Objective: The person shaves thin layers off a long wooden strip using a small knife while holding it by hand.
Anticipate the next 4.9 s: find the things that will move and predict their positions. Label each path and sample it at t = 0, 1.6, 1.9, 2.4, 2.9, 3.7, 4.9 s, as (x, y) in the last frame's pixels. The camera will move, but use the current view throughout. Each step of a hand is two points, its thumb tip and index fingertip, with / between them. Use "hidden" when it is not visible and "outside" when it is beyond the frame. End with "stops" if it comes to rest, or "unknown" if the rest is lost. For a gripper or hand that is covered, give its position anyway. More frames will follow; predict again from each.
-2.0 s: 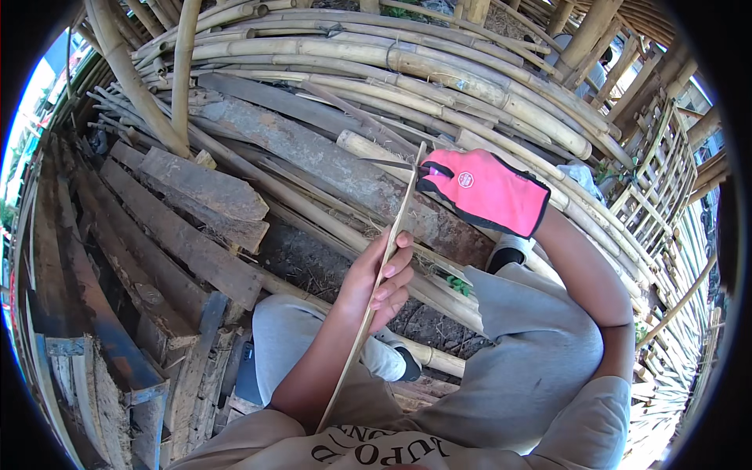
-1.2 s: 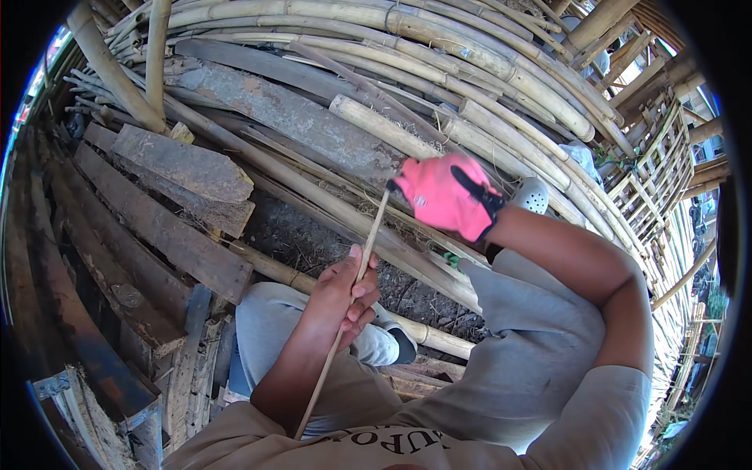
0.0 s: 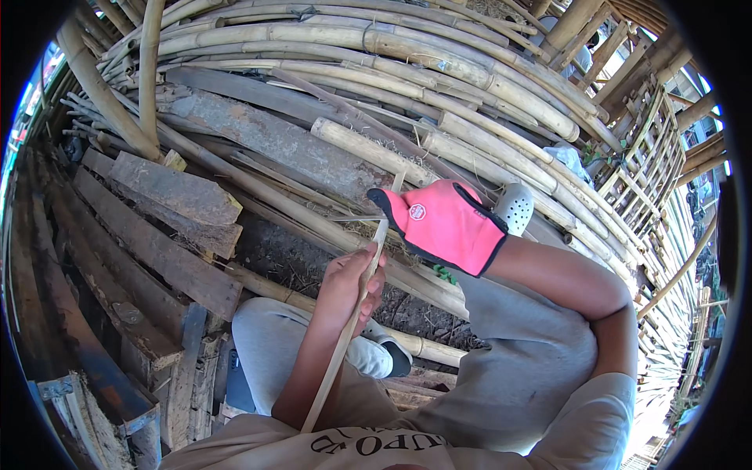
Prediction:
long thin bamboo strip: (361, 298) (346, 302) (346, 304) (341, 301) (340, 308) (335, 297) (326, 299)
small knife with purple handle: (383, 217) (373, 175) (373, 177) (371, 170) (372, 182) (357, 178) (344, 202)
left hand: (368, 241)/(383, 258) (356, 244)/(367, 257) (355, 248)/(365, 261) (350, 245)/(361, 256) (350, 253)/(356, 262) (344, 242)/(355, 253) (329, 241)/(342, 257)
right hand: (392, 199)/(410, 207) (379, 171)/(395, 193) (384, 180)/(360, 161) (384, 185)/(364, 170) (386, 193)/(359, 176) (356, 199)/(374, 191) (345, 217)/(358, 214)

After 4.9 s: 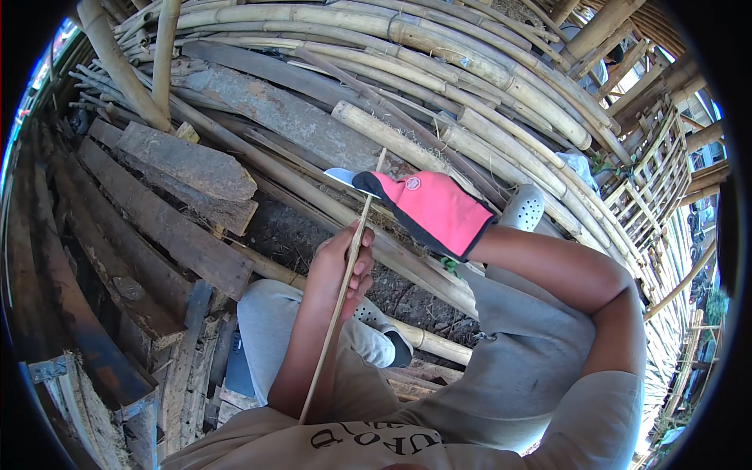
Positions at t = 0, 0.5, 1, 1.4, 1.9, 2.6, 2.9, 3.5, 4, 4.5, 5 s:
long thin bamboo strip: (345, 283) (355, 286) (352, 286) (353, 287) (342, 288) (335, 281) (342, 282) (346, 284) (347, 285) (363, 290) (364, 291)
small knife with purple handle: (372, 186) (372, 207) (366, 219) (366, 223) (357, 261) (413, 167) (422, 165) (384, 193) (370, 209) (452, 156) (394, 222)
left hand: (353, 224)/(366, 241) (363, 226)/(376, 242) (360, 236)/(374, 247) (364, 235)/(376, 244) (345, 222)/(358, 235) (344, 219)/(356, 234) (351, 217)/(363, 238) (350, 214)/(368, 237) (352, 223)/(367, 239) (373, 226)/(385, 250) (378, 230)/(385, 252)
right hand: (374, 201)/(385, 199) (376, 200)/(399, 212) (369, 228)/(381, 226) (385, 228)/(377, 244) (381, 264)/(394, 277) (409, 169)/(423, 194) (412, 165)/(422, 185) (398, 197)/(400, 188) (394, 209)/(394, 192) (451, 157)/(457, 163) (391, 227)/(419, 211)

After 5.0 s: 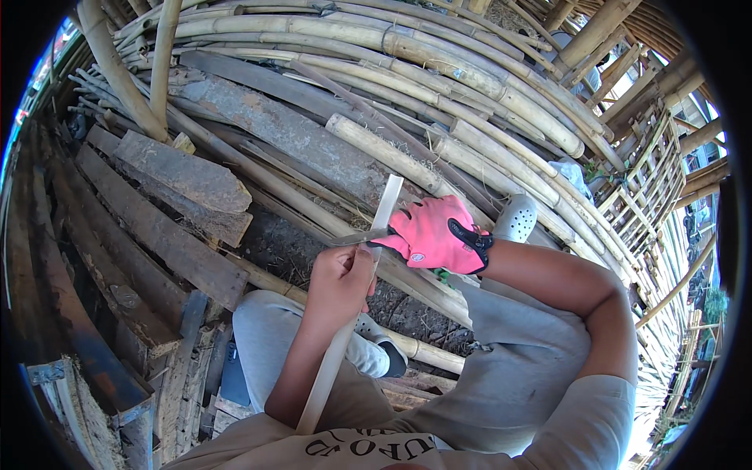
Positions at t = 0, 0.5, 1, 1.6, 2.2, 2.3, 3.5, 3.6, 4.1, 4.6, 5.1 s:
long thin bamboo strip: (356, 301) (361, 303) (348, 304) (349, 296) (338, 295) (337, 295) (342, 298) (342, 299) (345, 307) (352, 301) (348, 308)
small knife with purple handle: (385, 233) (473, 148) (395, 177) (380, 182) (353, 236) (359, 186) (367, 193) (351, 223) (373, 207) (388, 168) (394, 189)
left hand: (369, 242)/(377, 263) (370, 240)/(382, 263) (360, 245)/(373, 263) (355, 244)/(367, 258) (345, 243)/(358, 252) (343, 243)/(356, 252) (346, 250)/(361, 258) (347, 251)/(361, 259) (354, 253)/(370, 265) (348, 254)/(366, 277) (356, 258)/(370, 270)
right hand: (382, 238)/(410, 222) (471, 136)/(485, 150) (402, 181)/(399, 181) (377, 181)/(406, 201) (364, 224)/(378, 231) (363, 198)/(381, 210) (368, 199)/(384, 207) (360, 212)/(384, 232) (367, 209)/(392, 233) (402, 144)/(406, 185) (385, 188)/(396, 181)

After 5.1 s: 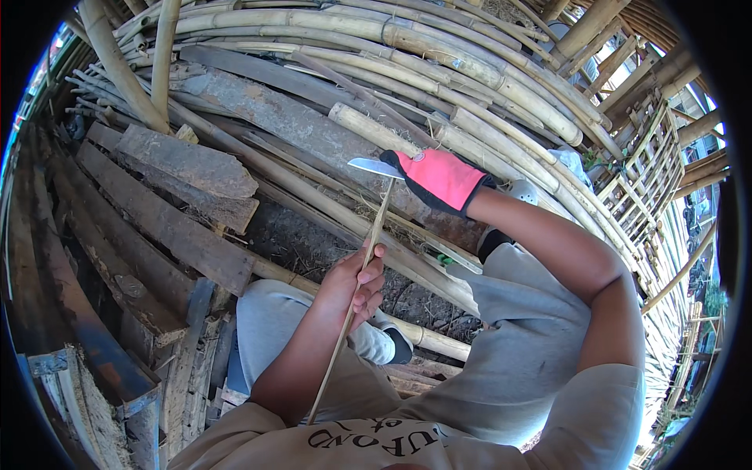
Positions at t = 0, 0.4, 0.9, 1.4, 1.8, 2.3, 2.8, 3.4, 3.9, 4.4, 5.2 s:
long thin bamboo strip: (357, 288) (357, 283) (356, 283) (356, 284) (374, 278) (357, 292) (370, 284) (376, 271) (371, 272) (356, 271) (371, 269)
small knife with purple handle: (399, 173) (387, 195) (374, 214) (385, 200) (430, 147) (400, 182) (408, 163) (395, 197) (388, 203) (414, 141) (476, 109)
right hand: (392, 171)/(401, 165) (387, 185)/(391, 179) (374, 203)/(398, 231) (405, 207)/(408, 192) (437, 149)/(436, 143) (385, 189)/(392, 194) (401, 168)/(407, 188) (399, 180)/(431, 204) (401, 170)/(427, 190) (418, 134)/(434, 165) (473, 95)/(479, 124)

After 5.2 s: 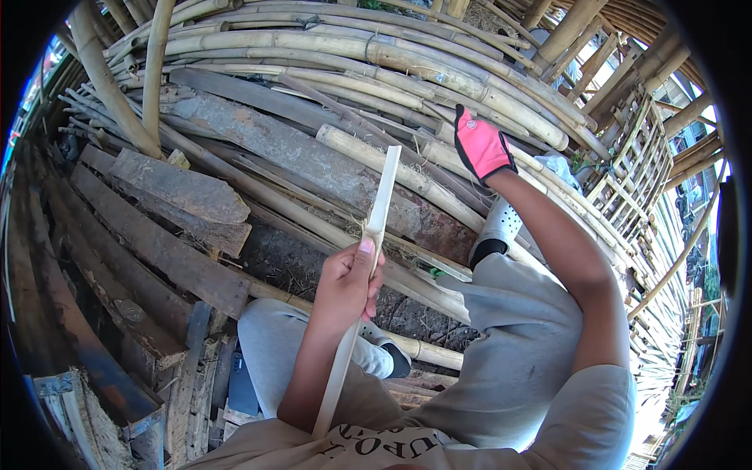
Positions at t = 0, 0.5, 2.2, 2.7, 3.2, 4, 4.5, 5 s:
long thin bamboo strip: (363, 288) (346, 287) (364, 284) (350, 285) (358, 283) (356, 287) stops
small knife with purple handle: (461, 123) (364, 209) (462, 123) (365, 197) (434, 116) (389, 147) (378, 139) (365, 174)
left hand: (373, 239)/(388, 267) (346, 233)/(365, 257) (360, 232)/(378, 256) (346, 232)/(366, 255) (357, 229)/(381, 249) (357, 235)/(374, 253) (348, 234)/(363, 249) (351, 235)/(368, 251)
right hand: (457, 110)/(464, 138) (372, 194)/(384, 196) (458, 117)/(460, 113) (385, 179)/(388, 174) (437, 117)/(437, 108) (397, 152)/(381, 136) (390, 160)/(382, 154) (379, 168)/(368, 150)

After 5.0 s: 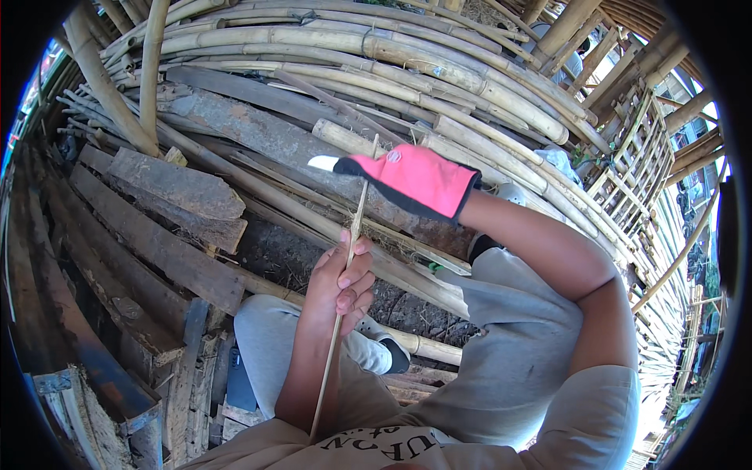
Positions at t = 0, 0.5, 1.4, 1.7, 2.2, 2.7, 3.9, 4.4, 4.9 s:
small knife with purple handle: (357, 168) (373, 155) (369, 151) (374, 130) (368, 132) (352, 159) (349, 179) (356, 151) (360, 144)

